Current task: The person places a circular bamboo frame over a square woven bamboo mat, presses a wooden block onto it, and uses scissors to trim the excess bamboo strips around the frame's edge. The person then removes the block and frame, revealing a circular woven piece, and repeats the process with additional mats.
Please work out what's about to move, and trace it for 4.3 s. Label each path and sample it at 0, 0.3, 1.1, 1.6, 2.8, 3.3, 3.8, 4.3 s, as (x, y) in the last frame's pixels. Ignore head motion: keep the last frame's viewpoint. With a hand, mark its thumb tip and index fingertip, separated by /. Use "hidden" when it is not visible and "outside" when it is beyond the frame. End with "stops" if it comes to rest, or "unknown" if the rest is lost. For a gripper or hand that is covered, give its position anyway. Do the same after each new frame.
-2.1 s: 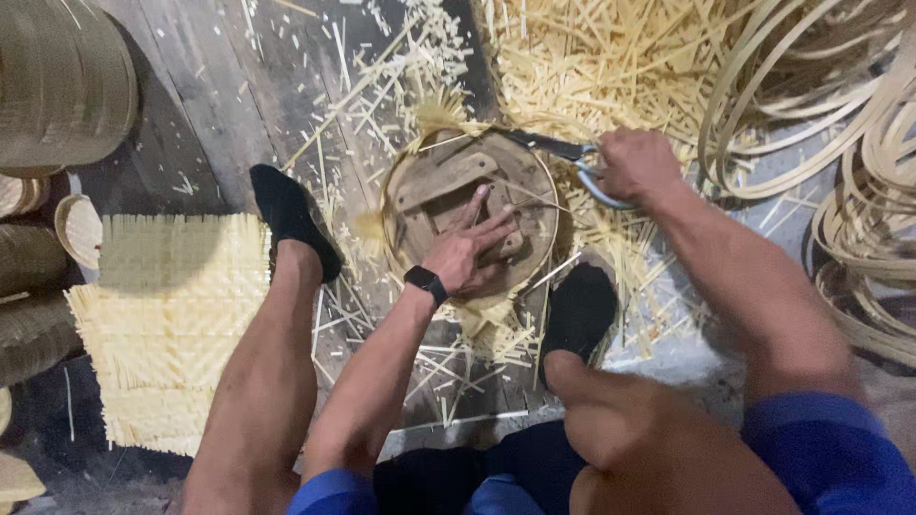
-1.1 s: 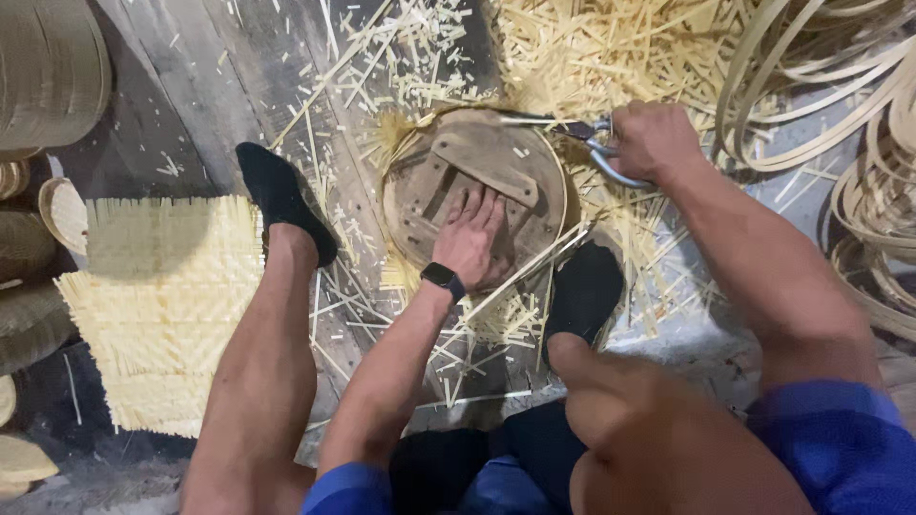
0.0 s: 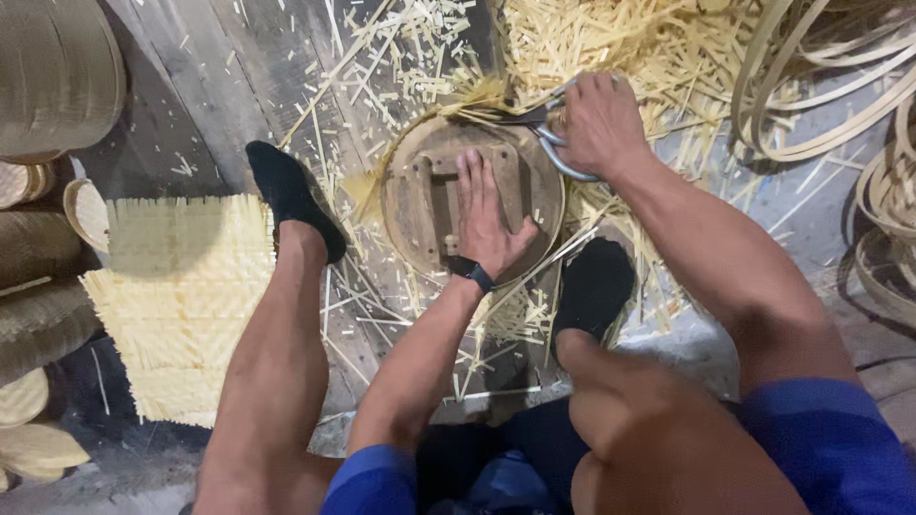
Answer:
large metal scissors: (541, 120) (563, 129) (576, 136) (580, 191) (549, 126) (556, 125) (543, 115) (641, 82)
round wooden block with handle: (472, 197) (475, 197) (467, 200) (465, 200) (472, 198) (478, 202) (478, 208) (490, 208)
round woven bamboo tray: (472, 199) (475, 199) (467, 202) (465, 201) (472, 199) (478, 204) (478, 208) (490, 208)
left hand: (526, 225)/(481, 161) (517, 251)/(507, 175) (535, 220)/(479, 180) (533, 216)/(478, 179) (524, 263)/(497, 196) (507, 283)/(505, 215) (482, 294)/(504, 224) (492, 127)/(488, 108)
right hand: (562, 132)/(573, 119) (575, 144)/(606, 123) (594, 150)/(607, 140) (592, 203)/(608, 197) (575, 141)/(593, 130) (572, 144)/(600, 124) (570, 131)/(586, 111) (604, 141)/(618, 133)

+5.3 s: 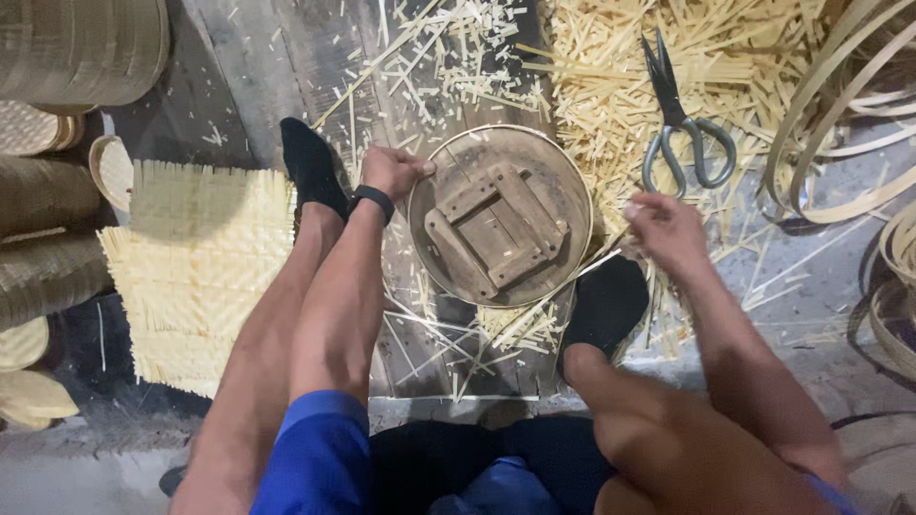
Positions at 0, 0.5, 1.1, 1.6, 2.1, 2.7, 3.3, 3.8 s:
round wooden block with handle: (498, 219) (508, 197) (512, 175) (483, 162) (592, 232) (551, 191) (528, 181) hidden
round woven bamboo tray: (499, 216) (509, 195) (512, 173) (465, 163) (430, 136) hidden hidden hidden
square woven bamboo mat: (205, 257) (205, 257) (205, 257) (205, 257) (205, 257) (205, 257) (173, 232) (383, 166)
left hand: (431, 167)/(422, 166) (425, 225)/(429, 240) (479, 257)/(476, 266) (442, 234)/(426, 233) (374, 200)/(390, 183) (390, 159)/(361, 98) (237, 268)/(238, 269) (396, 276)/(399, 260)
right hand: (632, 210)/(635, 200) (595, 214)/(596, 211) (601, 203)/(605, 207) (484, 227)/(500, 180) (648, 239)/(617, 209) (606, 190)/(570, 175) (576, 250)/(574, 245) (625, 188)/(608, 194)

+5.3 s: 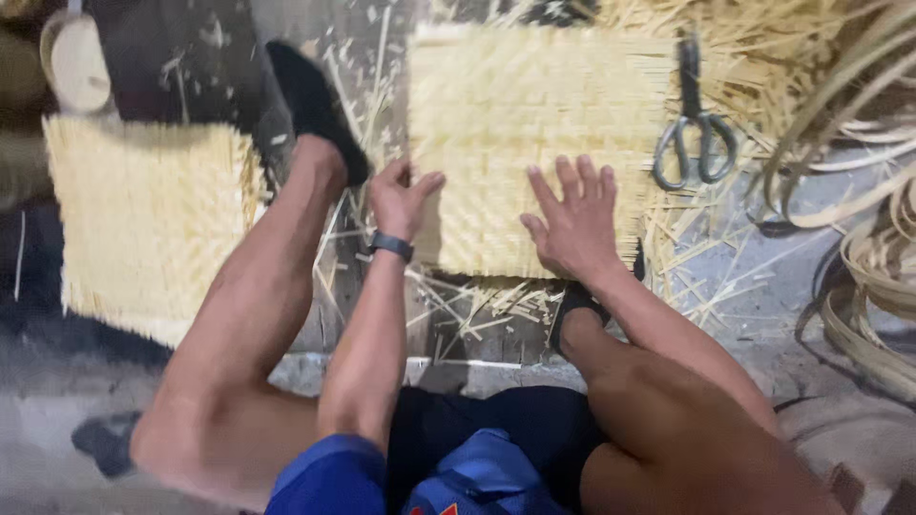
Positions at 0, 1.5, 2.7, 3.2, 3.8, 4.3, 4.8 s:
square woven bamboo mat: (532, 150) (523, 171) stops
circular bamboo hoop: hidden (586, 172) (555, 159) (519, 143) (511, 130) (529, 138) (517, 161)
left hand: (441, 179)/(419, 180) (409, 129)/(443, 114) (386, 136)/(401, 174) (388, 133)/(387, 128) (365, 150)/(393, 135) (364, 153)/(391, 204) (361, 148)/(380, 126)
right hand: (524, 221)/(532, 171) (794, 178)/(801, 120) (767, 119)/(738, 184) (648, 143)/(655, 132) (633, 128)/(637, 133) (684, 127)/(658, 122) (665, 128)/(660, 109)

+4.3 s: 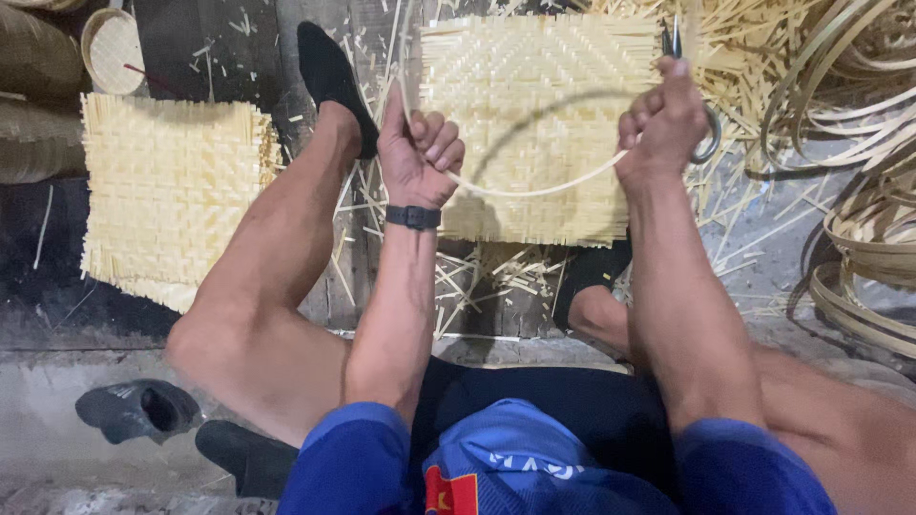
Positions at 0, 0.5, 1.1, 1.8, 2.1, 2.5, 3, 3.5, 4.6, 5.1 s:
circular bamboo hoop: (541, 74) (528, 103) (521, 120) (534, 131) (536, 135) (532, 146) (544, 144) (542, 132) (534, 135) (525, 128)
left hand: (386, 89)/(410, 139) (382, 90)/(400, 74) (424, 128)/(416, 116) (439, 139)/(433, 134) (441, 144)/(434, 136) (472, 88)/(461, 65) (534, 36)/(529, 37) (537, 21)/(515, 51) (476, 64)/(461, 35) (483, 94)/(468, 67)
right hand: (684, 62)/(660, 64) (667, 62)/(661, 49) (618, 108)/(619, 89) (626, 124)/(632, 116) (629, 127)/(636, 122) (584, 159)/(602, 125) (500, 218)/(501, 170) (562, 28)/(565, 40) (471, 66)/(510, 66) (462, 62)/(470, 23)

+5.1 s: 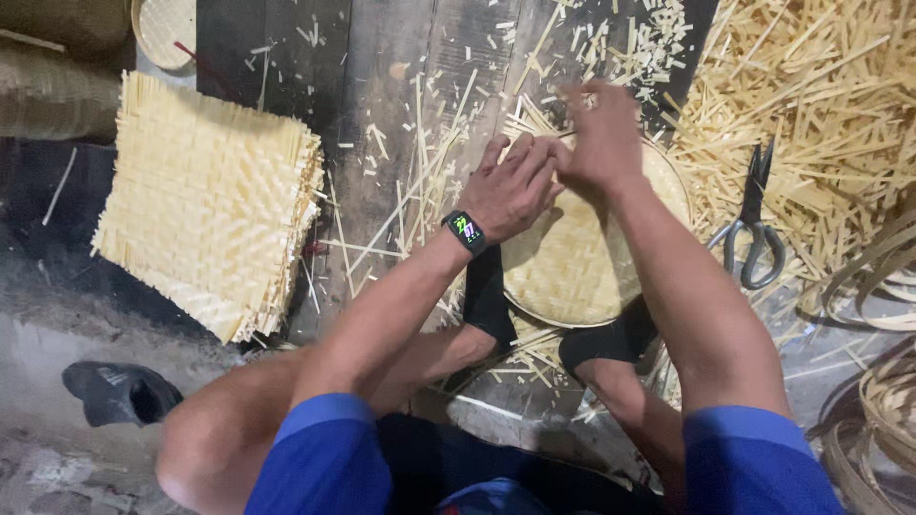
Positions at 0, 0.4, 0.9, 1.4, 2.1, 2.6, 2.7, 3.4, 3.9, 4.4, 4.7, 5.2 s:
large metal scissors: (750, 219) (750, 219) (750, 219) (750, 219) (750, 219) (750, 219) (750, 219) (750, 219) (737, 230) (717, 235) (733, 233) (719, 216)
round wooden block with handle: hidden hidden hidden hidden hidden (612, 205) (609, 208) (618, 236) (606, 239) (621, 200) (622, 199) (622, 210)
square woven bamboo mat: (590, 232) (583, 237) (584, 231) (600, 217) (599, 209) (613, 202) (609, 208) (615, 239) (605, 240) (619, 204) (620, 205) (620, 214)
circular bamboo hoop: (593, 232) (587, 237) (589, 230) (601, 221) (596, 214) (612, 205) (609, 208) (615, 239) (604, 239) (619, 200) (622, 201) (621, 211)
left hand: (558, 187)/(550, 158) (533, 196)/(519, 176) (500, 190)/(491, 213) (493, 158)/(487, 162) (496, 167)/(505, 177) (510, 157)/(521, 157) (526, 169)/(508, 160) (583, 237)/(560, 190) (666, 239)/(630, 176) (654, 245)/(672, 181) (649, 256)/(678, 188) (615, 272)/(665, 227)
right hand: (542, 144)/(558, 105) (523, 173)/(541, 152) (504, 168)/(542, 161) (764, 170)/(779, 162) (724, 214)/(690, 216) (743, 211)/(715, 212) (715, 216)/(719, 213) (648, 234)/(667, 189) (723, 273)/(759, 260) (718, 265)/(746, 248) (729, 247)/(753, 241) (726, 247)/(757, 234)

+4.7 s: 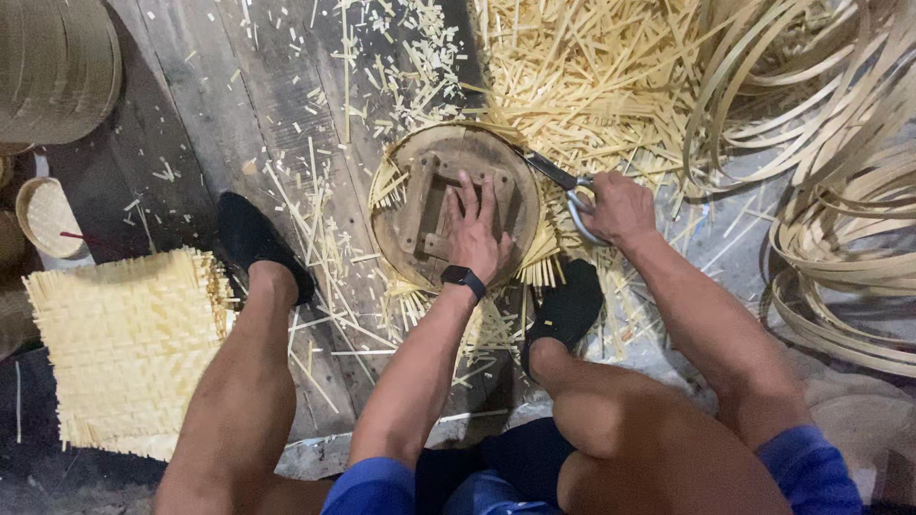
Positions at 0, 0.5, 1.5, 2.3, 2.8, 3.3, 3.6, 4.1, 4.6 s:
large metal scissors: (571, 186) (555, 177) (552, 174) (569, 185) (561, 184) (552, 176) (544, 174) (549, 184) (551, 197)
round wooden block with handle: (455, 206) (464, 213) (461, 220) (460, 216) (456, 223) (459, 232) stops
square woven bamboo mat: (455, 212) (464, 217) (458, 223) (458, 219) (453, 226) stops
circular bamboo hoop: (455, 207) (464, 214) (461, 220) (460, 216) (456, 223) (459, 232) stops
left hand: (507, 241)/(490, 178) (488, 267)/(504, 211) (516, 242)/(479, 204) (517, 254)/(479, 206) (504, 275)/(481, 219) (486, 283)/(489, 238) (481, 279)/(472, 233) (505, 244)/(447, 197) (507, 244)/(451, 198)
right hand: (569, 202)/(589, 186) (570, 202)/(589, 179) (568, 194)/(584, 171) (567, 205)/(587, 199) (574, 198)/(586, 188) (561, 188)/(580, 173) (565, 195)/(579, 180) (561, 198)/(575, 185) (564, 212)/(579, 214)

